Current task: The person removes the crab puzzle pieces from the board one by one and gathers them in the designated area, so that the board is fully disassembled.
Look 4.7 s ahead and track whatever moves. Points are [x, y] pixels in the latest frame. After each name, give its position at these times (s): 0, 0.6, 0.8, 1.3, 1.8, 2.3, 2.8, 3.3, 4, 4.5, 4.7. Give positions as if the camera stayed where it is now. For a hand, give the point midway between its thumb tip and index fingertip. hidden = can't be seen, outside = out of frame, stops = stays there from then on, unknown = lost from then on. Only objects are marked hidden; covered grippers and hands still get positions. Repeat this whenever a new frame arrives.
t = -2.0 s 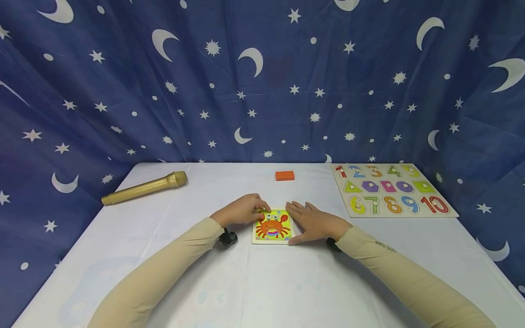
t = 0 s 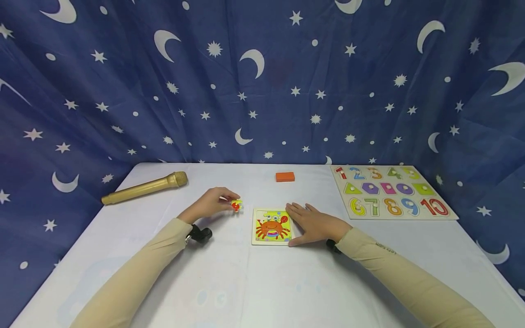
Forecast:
red claw puzzle piece: [236, 205] [172, 212] stops
left hand: [235, 203] [172, 210] [170, 211] [178, 206] [252, 207] [268, 215] stops

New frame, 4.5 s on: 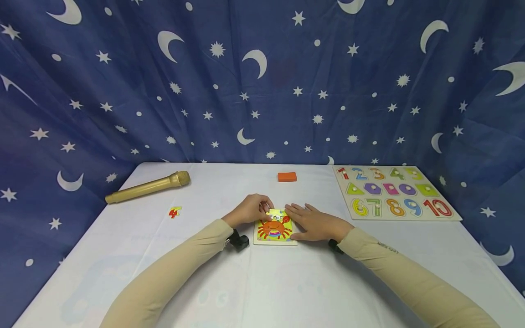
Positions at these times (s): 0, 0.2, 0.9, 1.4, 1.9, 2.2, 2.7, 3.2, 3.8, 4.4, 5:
yellow crab-eyes puzzle piece: [275, 213] [275, 213] [211, 203] [194, 209] stops
left hand: [271, 215] [271, 215] [209, 204] [190, 210] [189, 209] [189, 208] [233, 201] [272, 210] [282, 217] stops

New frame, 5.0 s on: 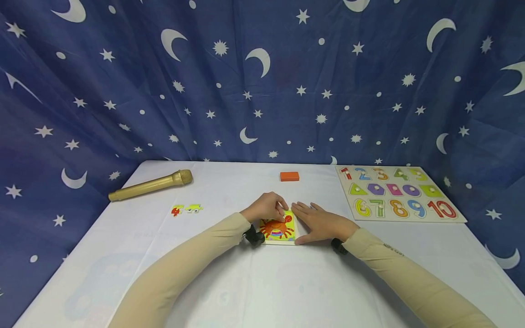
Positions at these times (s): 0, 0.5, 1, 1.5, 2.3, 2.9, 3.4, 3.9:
red claw puzzle piece: [288, 217] [288, 217] [287, 216] [287, 215] [288, 215] [261, 202] [218, 202] [210, 209]
left hand: [285, 216] [286, 216] [285, 217] [285, 215] [285, 214] [258, 202] [216, 201] [207, 209]

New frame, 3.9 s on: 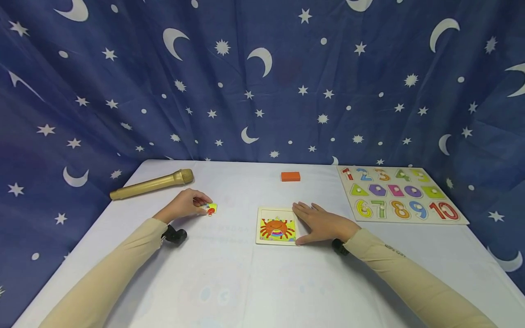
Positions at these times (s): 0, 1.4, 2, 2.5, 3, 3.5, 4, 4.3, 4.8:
left hand: [208, 208] [234, 207] [264, 227] [265, 229] [264, 229] [268, 225] [270, 227] [270, 226] [264, 225]

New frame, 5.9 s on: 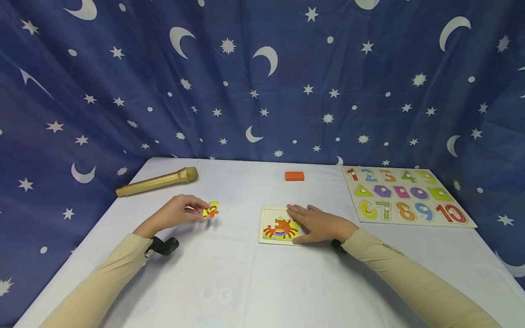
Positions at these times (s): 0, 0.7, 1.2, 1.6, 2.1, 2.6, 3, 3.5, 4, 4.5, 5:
orange crab-legs puzzle piece: [210, 213] [176, 219] stops
left hand: [206, 214] [172, 219] [173, 218] [173, 219] [173, 219] [209, 206] [261, 209] [279, 222] stops

